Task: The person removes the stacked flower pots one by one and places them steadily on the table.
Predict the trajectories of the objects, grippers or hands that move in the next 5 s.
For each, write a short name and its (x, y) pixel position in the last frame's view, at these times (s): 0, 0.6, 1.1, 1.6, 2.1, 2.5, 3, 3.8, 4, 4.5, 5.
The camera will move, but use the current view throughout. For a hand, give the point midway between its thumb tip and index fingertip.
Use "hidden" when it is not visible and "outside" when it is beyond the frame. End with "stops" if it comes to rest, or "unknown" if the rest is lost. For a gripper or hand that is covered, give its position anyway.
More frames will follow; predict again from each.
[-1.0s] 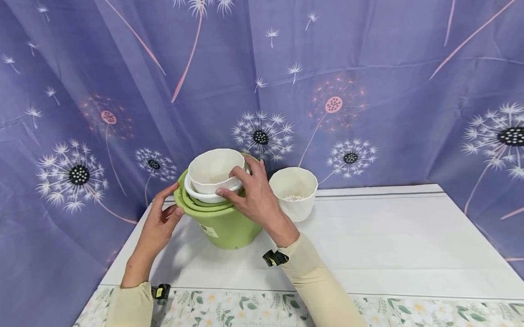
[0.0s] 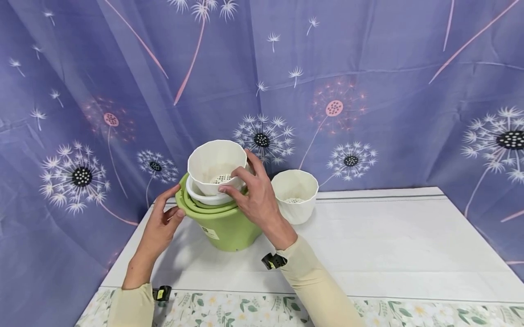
cream faceted flower pot: (217, 167) (218, 164) (219, 162) (218, 158) (219, 154) (225, 148) (229, 144) (244, 141) (248, 140) (258, 141) (283, 142)
right hand: (229, 186) (230, 184) (231, 183) (232, 181) (234, 179) (239, 175) (242, 173) (257, 171) (262, 171) (272, 173) (294, 170)

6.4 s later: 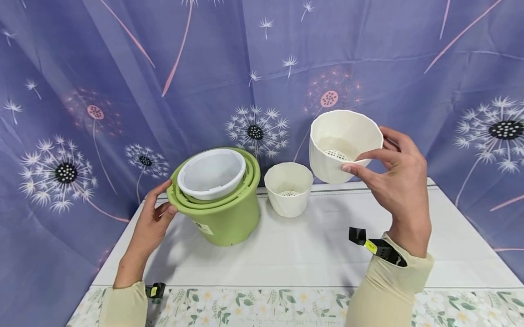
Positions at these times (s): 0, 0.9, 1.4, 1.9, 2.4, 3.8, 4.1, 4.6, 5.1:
cream faceted flower pot: (344, 146) (353, 160) (350, 174) (348, 182) (344, 185) (340, 187) stops
right hand: (355, 166) (363, 176) (360, 184) (358, 190) (354, 193) (351, 195) (353, 192) (353, 188) (354, 177)

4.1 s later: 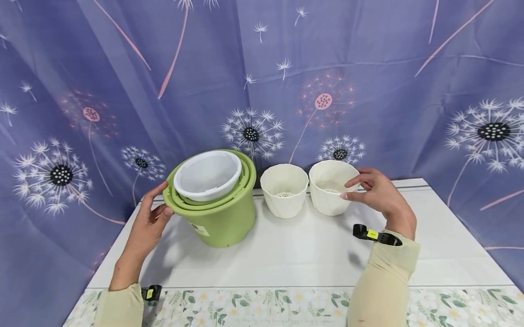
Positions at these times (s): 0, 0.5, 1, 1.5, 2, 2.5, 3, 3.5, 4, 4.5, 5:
right hand: (347, 193) (348, 188) (348, 178) (343, 173) (334, 170) (328, 167) (322, 167) (304, 168) (293, 169) (275, 173) (261, 177)

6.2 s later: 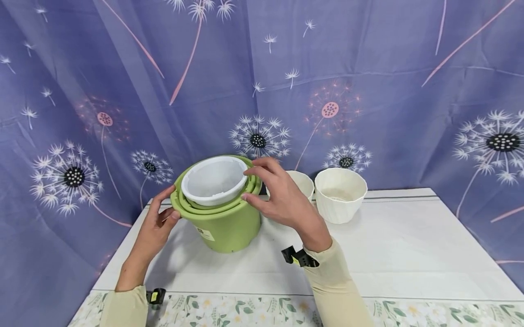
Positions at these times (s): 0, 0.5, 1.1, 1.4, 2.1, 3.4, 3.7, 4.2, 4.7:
right hand: (246, 185) (240, 187) (234, 190) (230, 191) (226, 196) stops

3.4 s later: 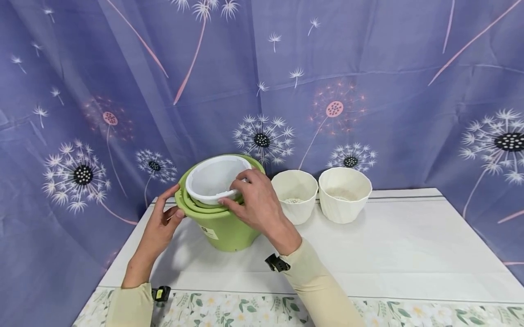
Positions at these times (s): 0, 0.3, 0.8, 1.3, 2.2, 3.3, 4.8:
white round-rimmed flower pot: (219, 180) (218, 181) (218, 180) (217, 179) (215, 177) (214, 174) (212, 168)
right hand: (228, 197) (228, 197) (227, 197) (225, 195) (225, 191) (225, 188) (223, 186)

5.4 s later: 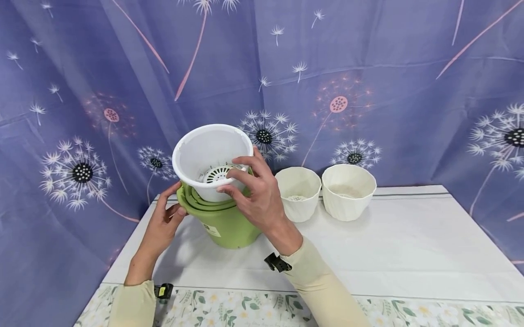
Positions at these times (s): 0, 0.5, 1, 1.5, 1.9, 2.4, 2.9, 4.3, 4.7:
white round-rimmed flower pot: (213, 162) (213, 159) (213, 158) (214, 156) (215, 153) (218, 151) (223, 149) (229, 157) (236, 153)
right hand: (226, 184) (227, 184) (228, 183) (228, 183) (229, 181) (232, 180) (240, 180) (248, 188) (255, 182)

